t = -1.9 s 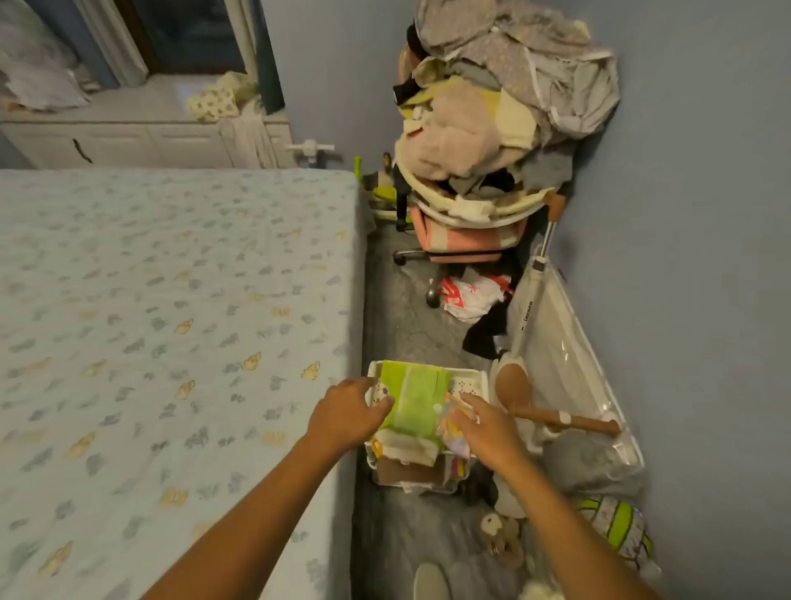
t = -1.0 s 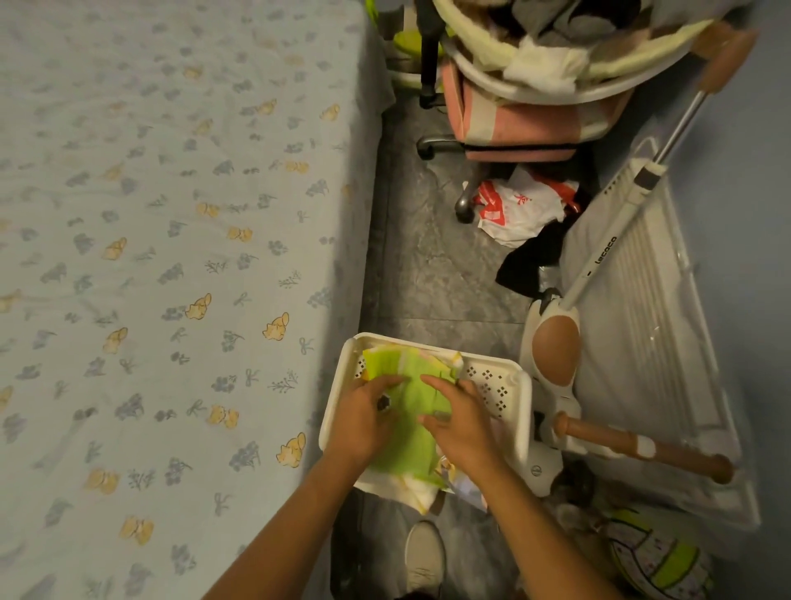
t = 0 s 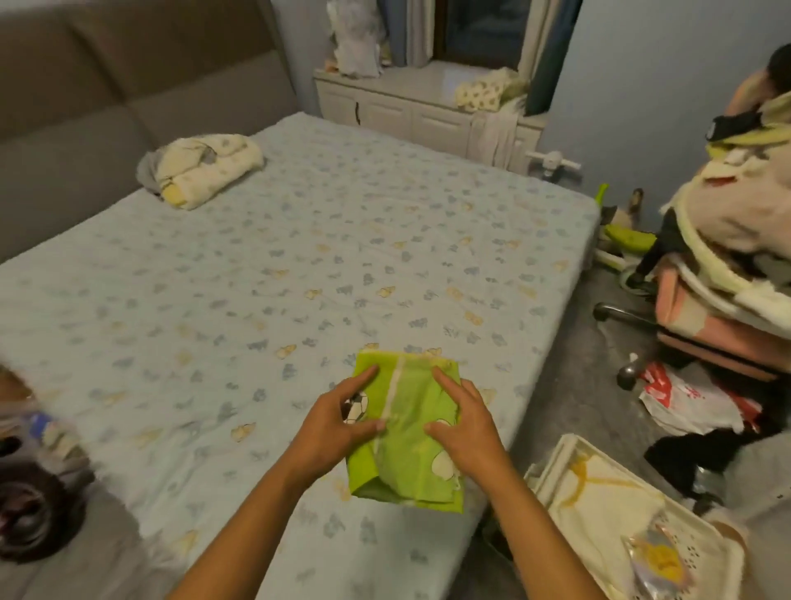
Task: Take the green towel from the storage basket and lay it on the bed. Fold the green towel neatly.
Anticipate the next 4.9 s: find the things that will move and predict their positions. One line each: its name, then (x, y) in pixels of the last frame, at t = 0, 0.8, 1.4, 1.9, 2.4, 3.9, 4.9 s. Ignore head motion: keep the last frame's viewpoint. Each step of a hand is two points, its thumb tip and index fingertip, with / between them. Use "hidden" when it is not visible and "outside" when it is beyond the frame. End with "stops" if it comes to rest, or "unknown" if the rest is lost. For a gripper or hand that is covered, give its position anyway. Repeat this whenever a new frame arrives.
green checked towel: (405, 429) (124, 380) (181, 332) (225, 326) (240, 329) (228, 330) (220, 356)
left hand: (389, 424)/(379, 366) (108, 377)/(125, 320) (168, 331)/(180, 298) (217, 334)/(218, 307) (237, 316)/(240, 306) (194, 349)/(199, 348) (219, 342)/(228, 330)
right hand: (426, 429)/(431, 368) (159, 379)/(194, 331) (202, 338)/(229, 311) (256, 330)/(258, 305) (266, 334)/(291, 319) (222, 367)/(221, 367) (247, 361)/(261, 346)

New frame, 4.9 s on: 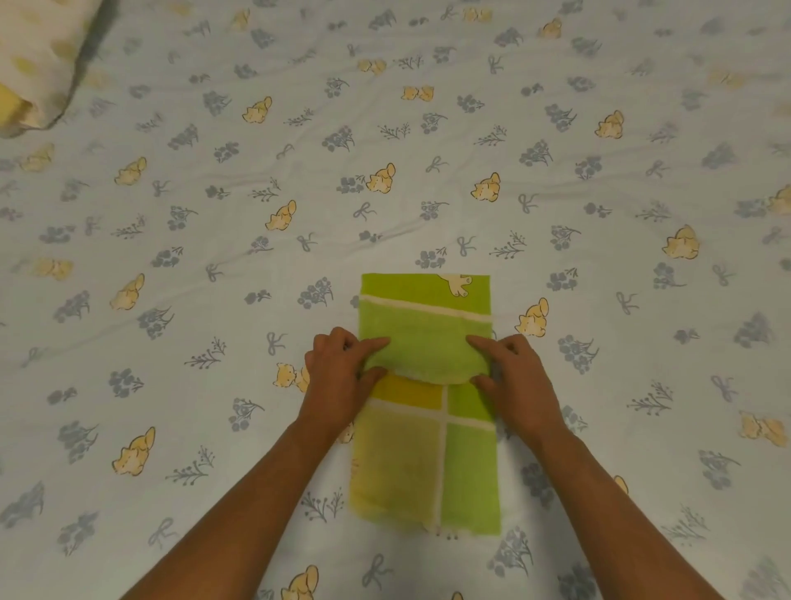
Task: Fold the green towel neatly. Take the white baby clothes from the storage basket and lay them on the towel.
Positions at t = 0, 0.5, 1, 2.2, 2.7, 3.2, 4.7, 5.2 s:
green checked towel: (426, 398) (426, 383) (428, 326) stops
left hand: (383, 369)/(383, 338) (381, 281)/(384, 285) (384, 192)/(389, 188) outside unknown
right hand: (472, 377)/(473, 336) (488, 292)/(487, 293) (478, 200)/(478, 185) unknown

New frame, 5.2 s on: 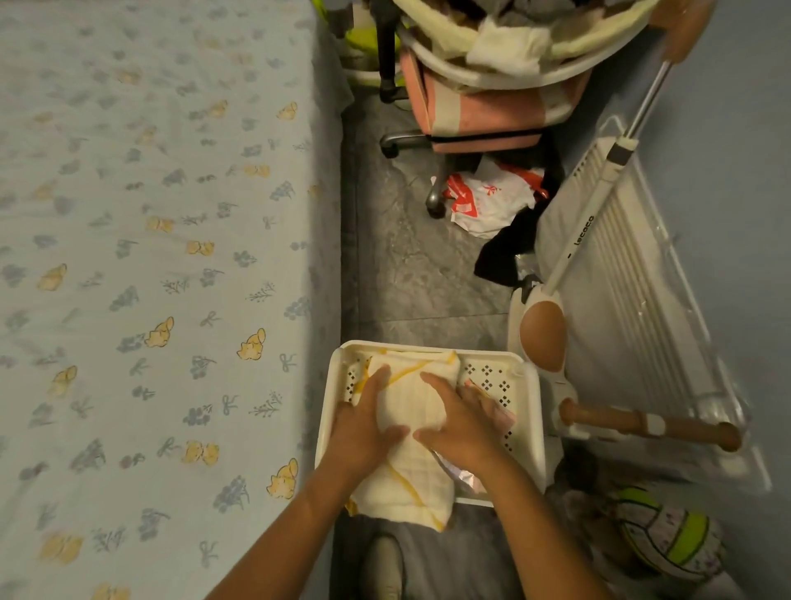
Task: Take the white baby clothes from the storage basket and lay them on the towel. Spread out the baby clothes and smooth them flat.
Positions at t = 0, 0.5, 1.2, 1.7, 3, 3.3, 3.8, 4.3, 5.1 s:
white baby bodysuit with yellow trim: (405, 435) (394, 432) hidden hidden outside outside outside outside outside
left hand: (409, 423)/(382, 366) (409, 424)/(360, 342) unknown
right hand: (413, 426)/(426, 370) (399, 436)/(420, 349) unknown

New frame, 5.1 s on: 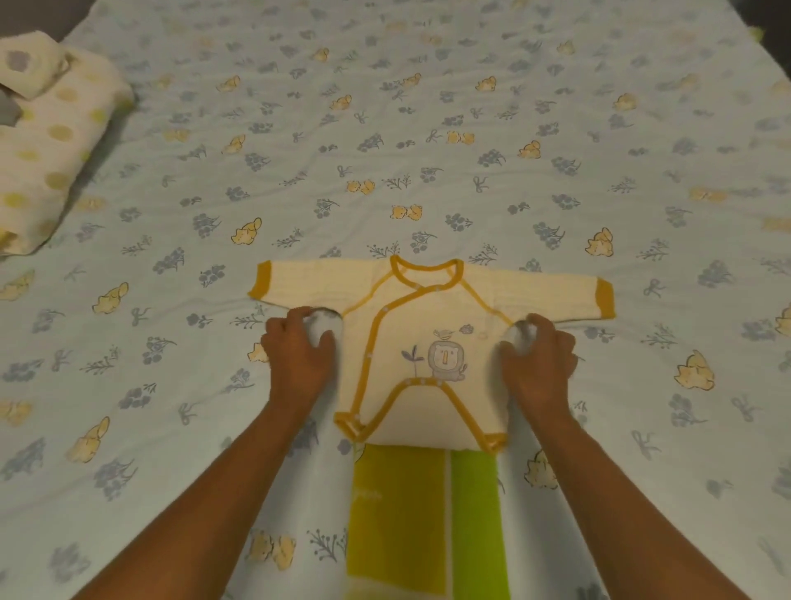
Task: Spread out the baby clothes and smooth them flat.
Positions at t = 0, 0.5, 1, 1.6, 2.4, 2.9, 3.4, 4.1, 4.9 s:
white baby bodysuit with yellow trim: (424, 353) (424, 368) (428, 368) (422, 373) (417, 361) (381, 336) stops
left hand: (329, 333)/(316, 315) (387, 437)/(393, 449) (372, 412)/(385, 390) (358, 359)/(366, 373) (334, 366)/(326, 383) unknown
right hand: (504, 343)/(526, 319) (436, 444)/(436, 473) (384, 461)/(367, 432) (521, 383)/(543, 348) (565, 367)/(593, 350) unknown

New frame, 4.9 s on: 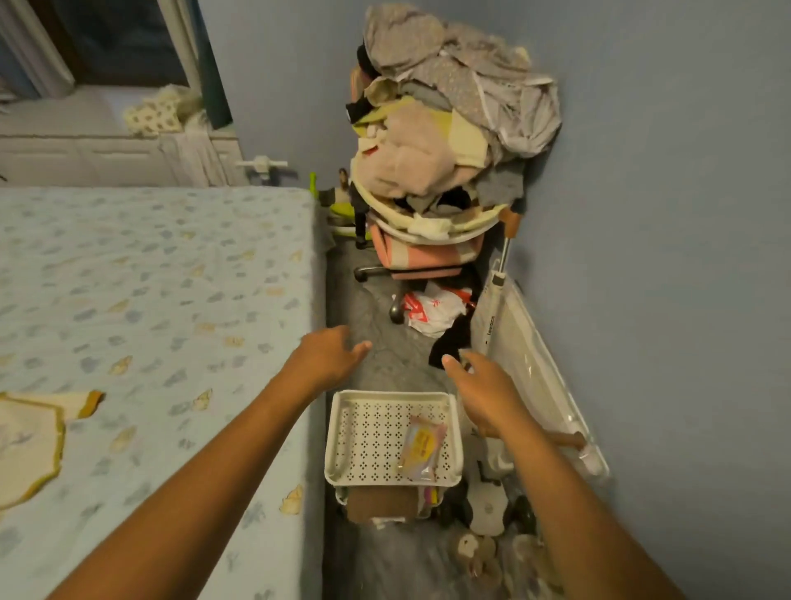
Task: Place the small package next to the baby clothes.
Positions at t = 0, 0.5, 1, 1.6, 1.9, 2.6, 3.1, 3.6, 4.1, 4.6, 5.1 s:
small plastic package with yellow label: (423, 448) (422, 442) (408, 435) (177, 481) outside outside outside outside outside outside outside
left hand: (369, 340)/(348, 338) (406, 449)/(406, 426) (406, 448)/(405, 417) (168, 504)/(168, 501) outside outside outside outside outside outside outside
right hand: (444, 353)/(457, 351) (416, 451)/(425, 430) (405, 451)/(404, 409) (180, 504)/(178, 444) outside outside outside/(27, 541) outside/(28, 540) outside/(11, 547) (13, 563)/(40, 531) outside

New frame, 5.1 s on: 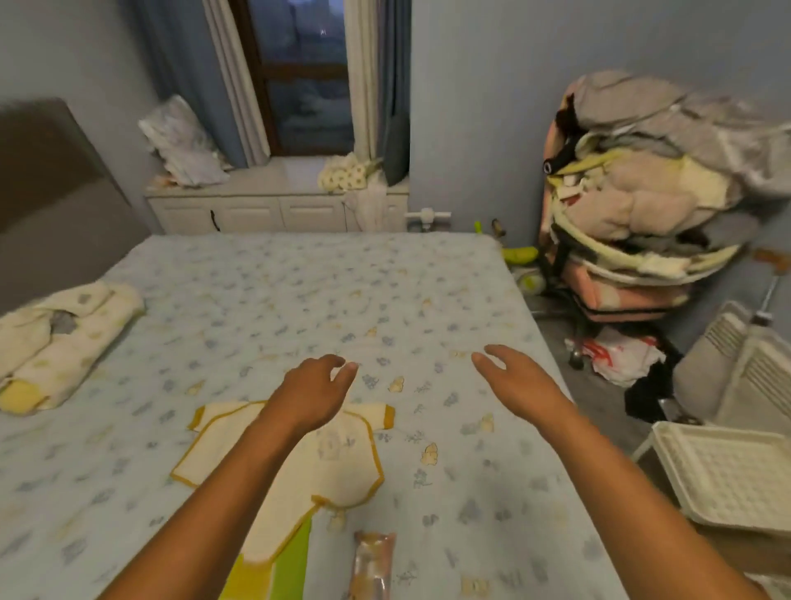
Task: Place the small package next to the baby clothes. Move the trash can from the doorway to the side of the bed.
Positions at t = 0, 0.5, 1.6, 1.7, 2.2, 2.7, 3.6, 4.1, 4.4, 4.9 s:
left hand: (354, 361)/(343, 359) (503, 34)/(468, 84) unknown
right hand: (473, 351)/(483, 341) outside unknown

